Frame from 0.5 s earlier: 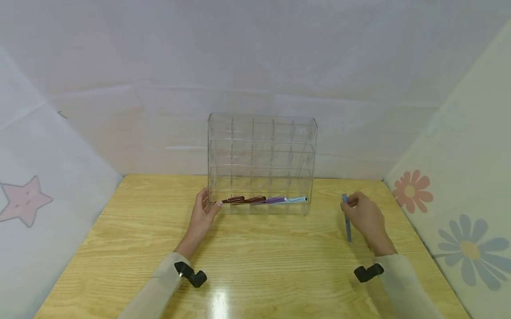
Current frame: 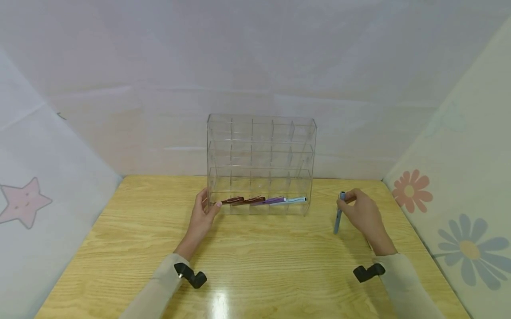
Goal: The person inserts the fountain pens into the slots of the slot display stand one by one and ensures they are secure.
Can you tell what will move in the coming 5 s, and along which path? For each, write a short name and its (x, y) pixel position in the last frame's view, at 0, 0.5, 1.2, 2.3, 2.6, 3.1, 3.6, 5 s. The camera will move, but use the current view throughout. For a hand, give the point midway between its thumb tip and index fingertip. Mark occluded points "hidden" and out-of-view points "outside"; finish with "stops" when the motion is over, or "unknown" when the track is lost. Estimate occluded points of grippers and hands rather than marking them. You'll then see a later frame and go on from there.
blue fountain pen: (339, 213) (334, 209) (329, 200) (318, 191) (313, 195) (310, 199) stops
right hand: (334, 201) (333, 194) (330, 188) (317, 186) (313, 192) (309, 197) (306, 199) (307, 201)

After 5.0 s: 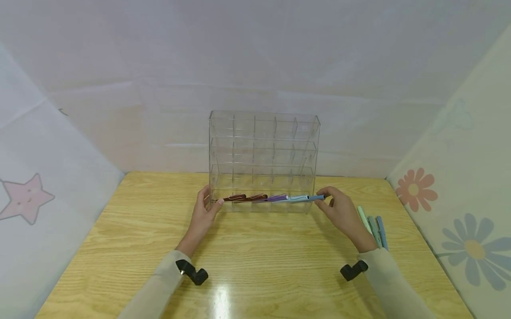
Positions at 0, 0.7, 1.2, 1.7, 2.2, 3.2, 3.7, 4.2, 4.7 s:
right hand: (310, 199) (308, 199) (311, 201) (311, 201) (322, 200) (358, 205) (357, 210) stops

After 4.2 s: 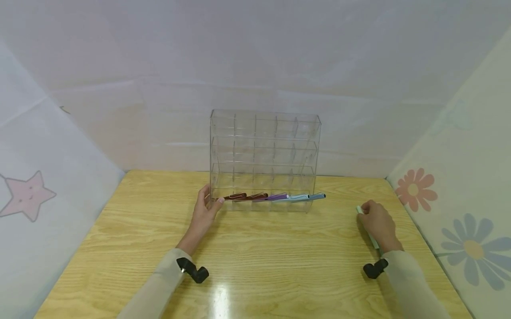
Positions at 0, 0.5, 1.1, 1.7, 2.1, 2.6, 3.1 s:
pale mint fountain pen: (368, 228) (362, 219) (361, 222) (353, 211) (352, 199) (350, 175) (333, 166)
right hand: (355, 212) (353, 211) (349, 202) (346, 191) (345, 186) (349, 169) (333, 162)

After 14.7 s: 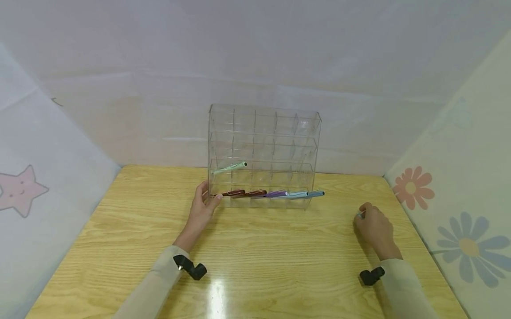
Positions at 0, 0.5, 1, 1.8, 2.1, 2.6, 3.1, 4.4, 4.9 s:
gray-green fountain pen: (361, 217) (369, 232) (367, 232) (366, 231) (369, 229) (359, 227) (356, 213) (358, 185) (352, 176)
right hand: (354, 214) (355, 209) (352, 208) (350, 206) (351, 206) (353, 203) (355, 200) (365, 184) (359, 174)

